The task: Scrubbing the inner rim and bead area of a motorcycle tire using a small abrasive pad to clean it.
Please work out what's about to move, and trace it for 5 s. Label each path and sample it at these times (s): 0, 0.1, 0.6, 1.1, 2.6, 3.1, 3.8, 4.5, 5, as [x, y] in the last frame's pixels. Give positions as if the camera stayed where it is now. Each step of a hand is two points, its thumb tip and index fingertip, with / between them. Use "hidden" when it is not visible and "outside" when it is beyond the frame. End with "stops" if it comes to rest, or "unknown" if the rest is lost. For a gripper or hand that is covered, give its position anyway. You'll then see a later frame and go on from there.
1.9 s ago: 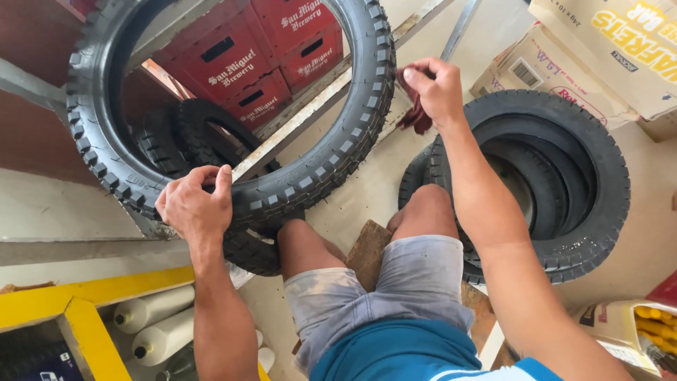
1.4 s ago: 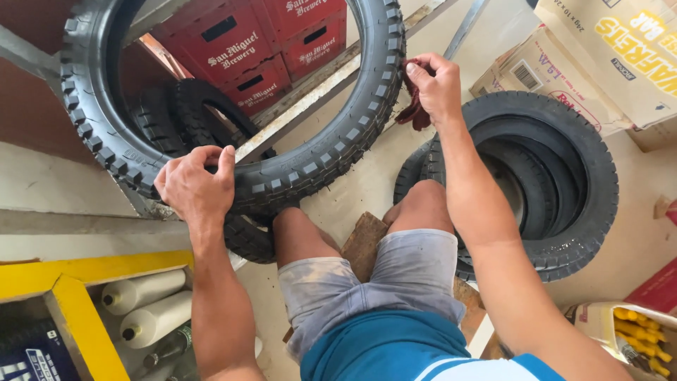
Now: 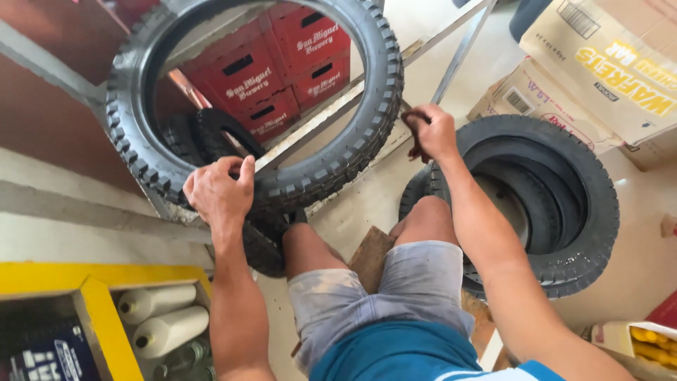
maroon abrasive pad: [416, 135] [414, 127] [407, 142] [399, 140] [406, 190] [396, 164] [392, 166] [396, 160] [385, 129]
right hand: [403, 119]/[403, 115] [410, 102]/[412, 99] [407, 121]/[407, 117] [399, 117]/[401, 113] [407, 164]/[407, 161] [395, 145]/[400, 137] [390, 139]/[390, 143] [398, 139]/[400, 139] [376, 123]/[381, 122]

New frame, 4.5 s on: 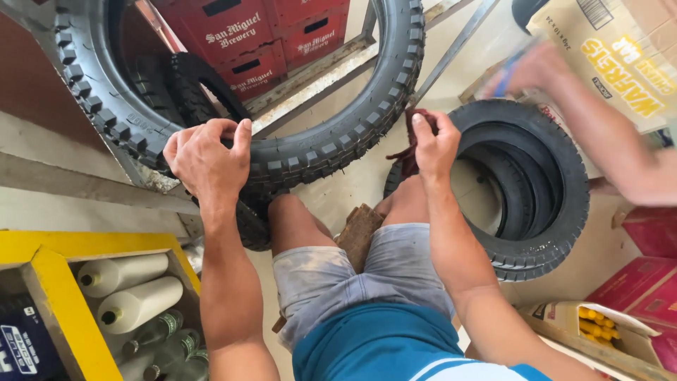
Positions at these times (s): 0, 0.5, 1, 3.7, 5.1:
maroon abrasive pad: [410, 140] [406, 104] [402, 138] [394, 145] [370, 122]
right hand: [416, 117]/[418, 117] [397, 96]/[403, 96] [401, 115]/[402, 114] [390, 144]/[394, 138] [365, 126]/[371, 126]

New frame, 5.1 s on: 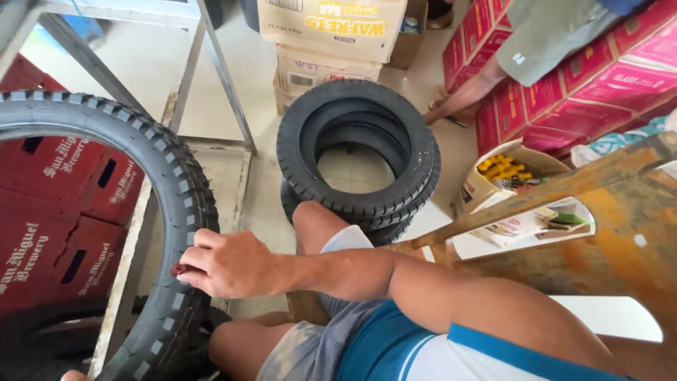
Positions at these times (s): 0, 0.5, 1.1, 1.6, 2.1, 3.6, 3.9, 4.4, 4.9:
maroon abrasive pad: [182, 270] [178, 277] [191, 288] [176, 301] [167, 322] [204, 302] [239, 298] [270, 298] [269, 312]
right hand: [180, 278]/[186, 270] [174, 284]/[181, 273] [190, 298]/[191, 287] [169, 305]/[176, 292] [155, 322]/[170, 309] [207, 302]/[209, 297] [233, 300]/[237, 296] [257, 292]/[260, 289] [261, 317]/[248, 307]

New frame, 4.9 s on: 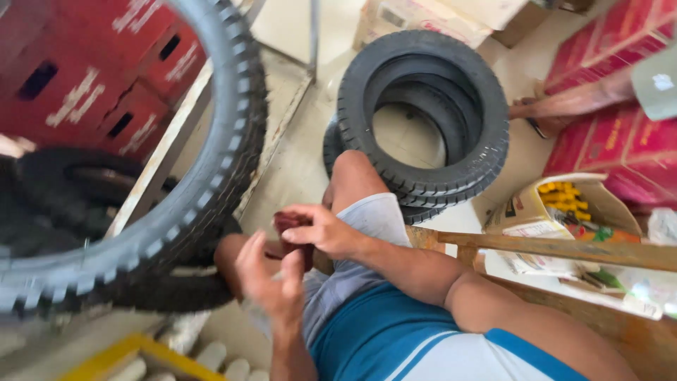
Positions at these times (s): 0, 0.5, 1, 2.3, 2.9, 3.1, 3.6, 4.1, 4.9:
maroon abrasive pad: [293, 233] [268, 242] [170, 229] [231, 252] [240, 229] [240, 232] [191, 200] [228, 204] [298, 199]
left hand: [289, 254]/[262, 237] [290, 259]/[265, 243] [76, 284]/[68, 276] [69, 275]/[77, 269] [69, 272]/[80, 265] [73, 270]/[83, 265] [78, 265]/[86, 261] [82, 262]/[90, 259] [92, 259]/[91, 261]
right hand: [285, 234]/[274, 220] [267, 245]/[260, 230] [168, 237]/[169, 215] [225, 245]/[241, 239] [234, 228]/[244, 218] [237, 228]/[245, 220] [189, 205]/[203, 193] [231, 206]/[232, 196] [295, 180]/[299, 180]

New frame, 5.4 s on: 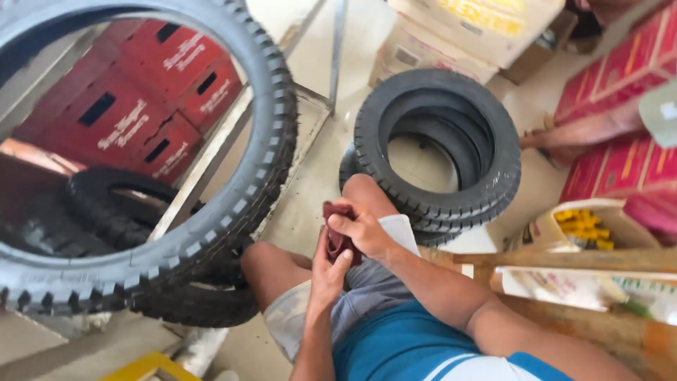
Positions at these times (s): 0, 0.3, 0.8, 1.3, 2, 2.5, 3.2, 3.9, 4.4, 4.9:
maroon abrasive pad: [338, 233] [345, 244] [335, 253] [313, 250] [313, 248] [312, 256] [317, 256] [316, 256] [313, 251] [322, 246]
left hand: [350, 243]/[331, 216] [347, 262]/[342, 247] [299, 273]/[303, 248] [309, 247]/[301, 237] [302, 252]/[295, 239] [322, 264]/[297, 233] [302, 253]/[299, 239] [285, 251]/[287, 243] [264, 261]/[288, 239] [316, 254]/[308, 240]
right hand: [328, 220]/[329, 212] [346, 200]/[334, 215] [330, 239]/[325, 227] [316, 233]/[314, 225] [317, 240]/[318, 237] [320, 256]/[315, 253] [318, 271]/[313, 229] [321, 249]/[320, 255] [314, 231]/[309, 229] [331, 214]/[326, 223]

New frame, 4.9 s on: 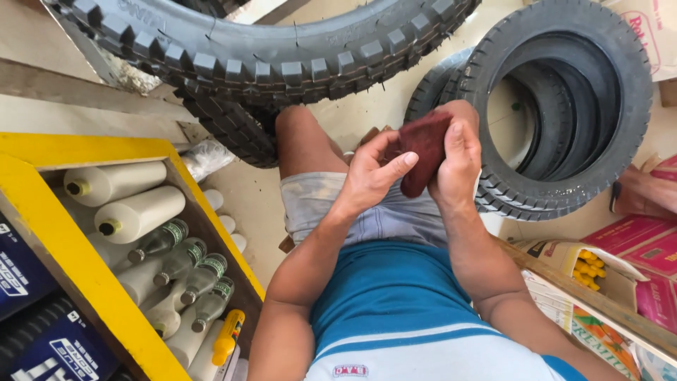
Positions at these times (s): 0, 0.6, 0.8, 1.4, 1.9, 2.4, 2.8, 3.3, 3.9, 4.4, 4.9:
maroon abrasive pad: [423, 150] [429, 190] [428, 208] [427, 176] outside outside [474, 7] [478, 10] outside outside outside
left hand: [415, 155]/[413, 134] [435, 183]/[451, 152] [431, 190]/[444, 171] [415, 183]/[426, 149] outside outside outside outside outside outside outside
right hand: [458, 122]/[442, 128] [412, 150]/[407, 148] [413, 169]/[400, 173] [442, 144]/[424, 147] outside outside [468, 11]/outside [475, 18]/[483, 3] outside outside outside

